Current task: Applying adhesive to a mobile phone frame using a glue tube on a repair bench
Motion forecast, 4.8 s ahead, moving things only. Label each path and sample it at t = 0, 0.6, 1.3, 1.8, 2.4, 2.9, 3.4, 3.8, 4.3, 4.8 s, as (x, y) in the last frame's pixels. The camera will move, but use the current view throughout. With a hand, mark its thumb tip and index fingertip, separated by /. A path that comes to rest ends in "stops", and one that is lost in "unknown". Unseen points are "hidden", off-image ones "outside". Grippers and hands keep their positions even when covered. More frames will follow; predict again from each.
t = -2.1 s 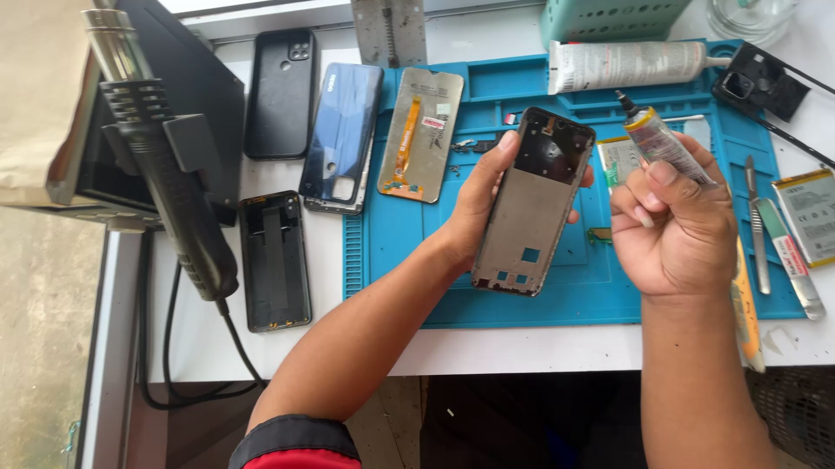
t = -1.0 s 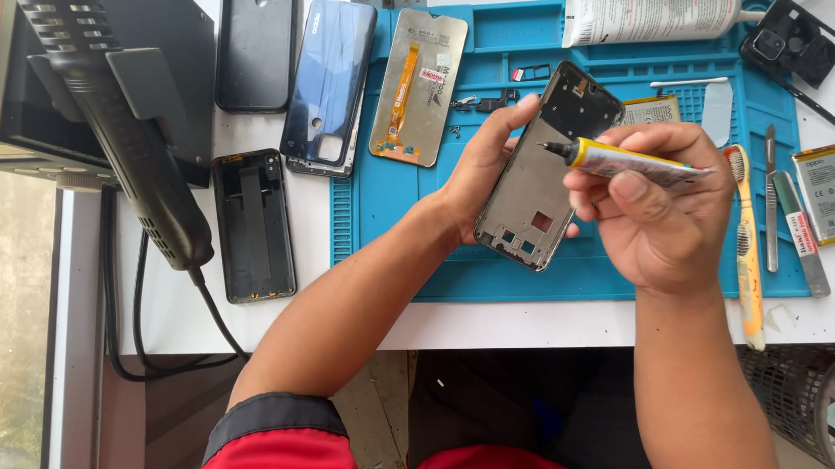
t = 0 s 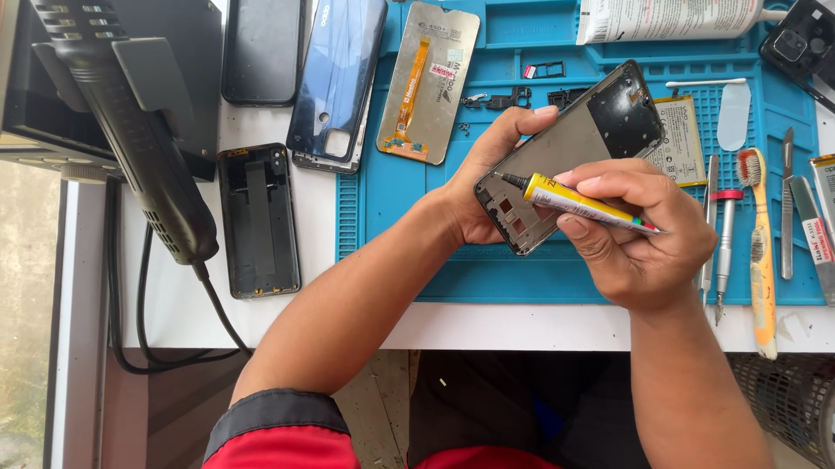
grey and black phone frame: (569, 155) (572, 166) (576, 167) (576, 168) (575, 171) (576, 173) stops
yellow glue tube with black nozzle: (581, 205) (587, 202) (588, 204) (586, 204) (588, 205) (590, 206) (593, 205) (591, 207) (599, 203) (598, 204)
left hand: (552, 113)/(590, 161) (568, 109)/(603, 176) (575, 115)/(596, 194) (576, 115)/(600, 192) (578, 117)/(582, 204) (580, 120)/(584, 215) (580, 122)/(582, 220) (582, 121)/(585, 219) (579, 124)/(597, 214) (580, 126)/(598, 220)
right hand: (566, 217)/(589, 189) (574, 209)/(596, 190) (572, 208)/(594, 185) (571, 210)/(592, 186) (574, 209)/(591, 190) (578, 209)/(590, 195) (585, 206)/(596, 192) (576, 211)/(593, 198) (589, 202)/(605, 190) (588, 201)/(602, 192)

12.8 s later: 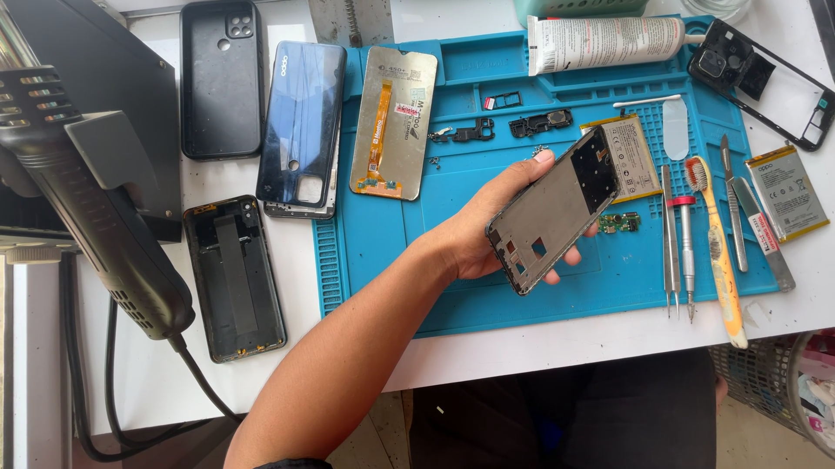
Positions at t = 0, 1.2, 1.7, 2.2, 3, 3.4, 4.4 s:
yellow glue tube with black nozzle: hidden hidden (685, 193) (575, 255) (563, 250) stops
left hand: (551, 144)/(601, 215) (548, 141)/(601, 209) (533, 144)/(598, 191) (546, 162)/(579, 221) (546, 159)/(575, 224) stops

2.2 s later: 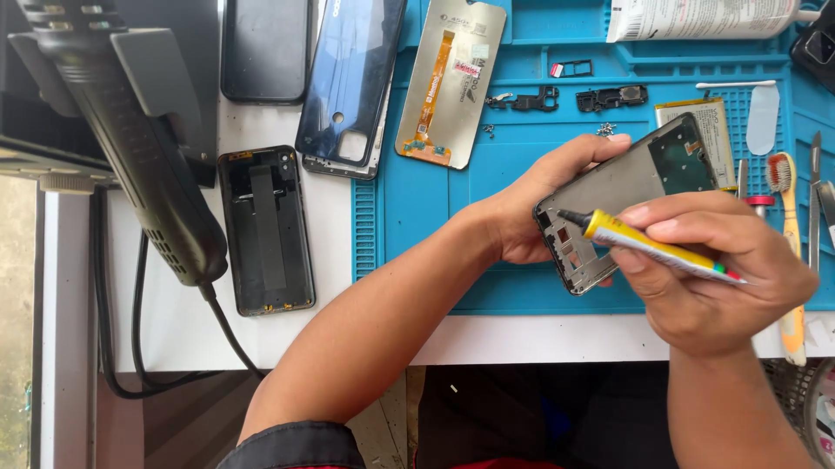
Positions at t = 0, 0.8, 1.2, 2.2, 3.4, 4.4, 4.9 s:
yellow glue tube with black nozzle: (650, 248) (634, 241) (636, 235) (637, 236) (643, 229) (652, 219) (653, 219)
right hand: (617, 243)/(664, 231) (611, 239)/(651, 225) (613, 236)/(650, 217) (609, 231)/(634, 207) (617, 225)/(633, 206) (625, 213)/(633, 197) (629, 212)/(637, 199)

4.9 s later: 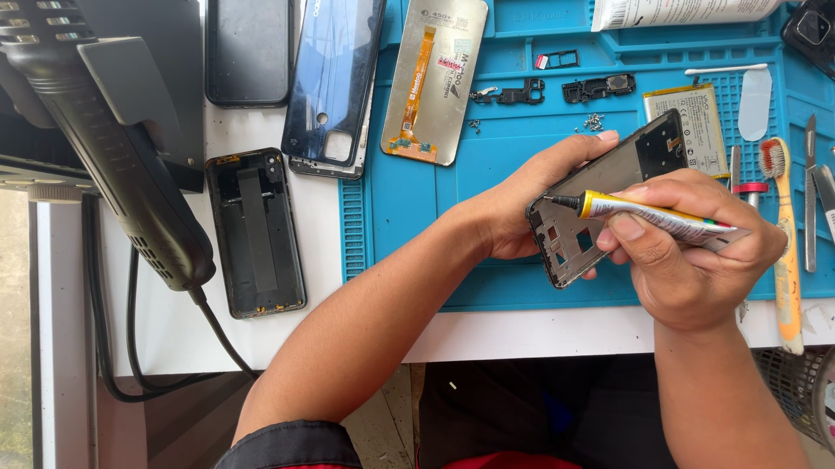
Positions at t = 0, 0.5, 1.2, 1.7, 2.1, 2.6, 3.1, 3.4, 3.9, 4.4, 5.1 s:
grey and black phone frame: (607, 188) (608, 187) (607, 191) (608, 198) stops
yellow glue tube with black nozzle: (645, 216) (649, 215) (654, 212) (660, 210) (664, 212) (668, 214) (671, 212) (672, 210) (676, 208) (680, 207) (681, 203)
left hand: (617, 132)/(638, 212) (617, 132)/(642, 204) (617, 133)/(645, 199) stops
right hand: (619, 210)/(628, 196) (626, 209)/(635, 198) (630, 206)/(640, 194) (641, 204)/(646, 197) (645, 205)/(650, 199) (649, 209)/(657, 201) (649, 209)/(655, 202) (651, 207)/(657, 200) (656, 201)/(663, 197) (662, 204)/(665, 199) (663, 201)/(677, 194)

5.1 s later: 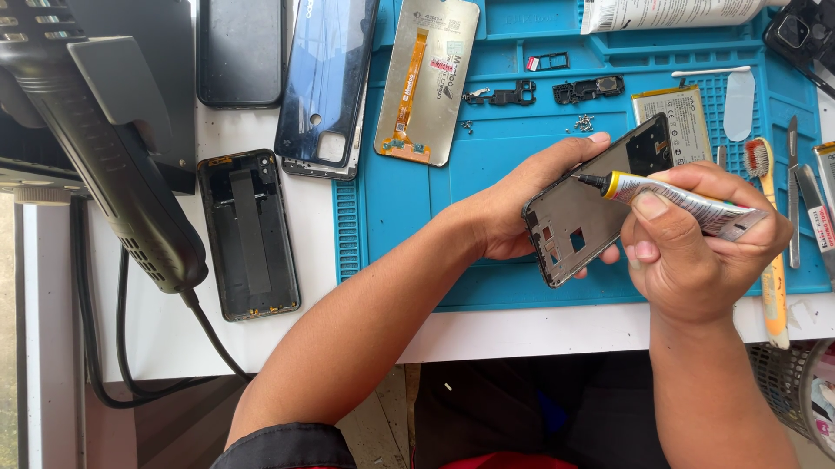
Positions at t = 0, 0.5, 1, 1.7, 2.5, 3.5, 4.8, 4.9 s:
yellow glue tube with black nozzle: (668, 199) (670, 196) (675, 192) (682, 189) (684, 187) (690, 184) (694, 197) (694, 196)
left hand: (605, 134)/(638, 197) (603, 132)/(640, 198) (602, 132)/(642, 195) (600, 130)/(645, 188) (599, 126)/(646, 181) (605, 125)/(649, 175) (607, 125)/(659, 184) (607, 125)/(658, 183)
right hand: (650, 197)/(664, 191) (652, 194)/(668, 189) (658, 188)/(667, 185) (667, 184)/(685, 181) (668, 183)/(689, 179) (675, 179)/(697, 177) (670, 189)/(695, 174) (669, 188)/(692, 174)

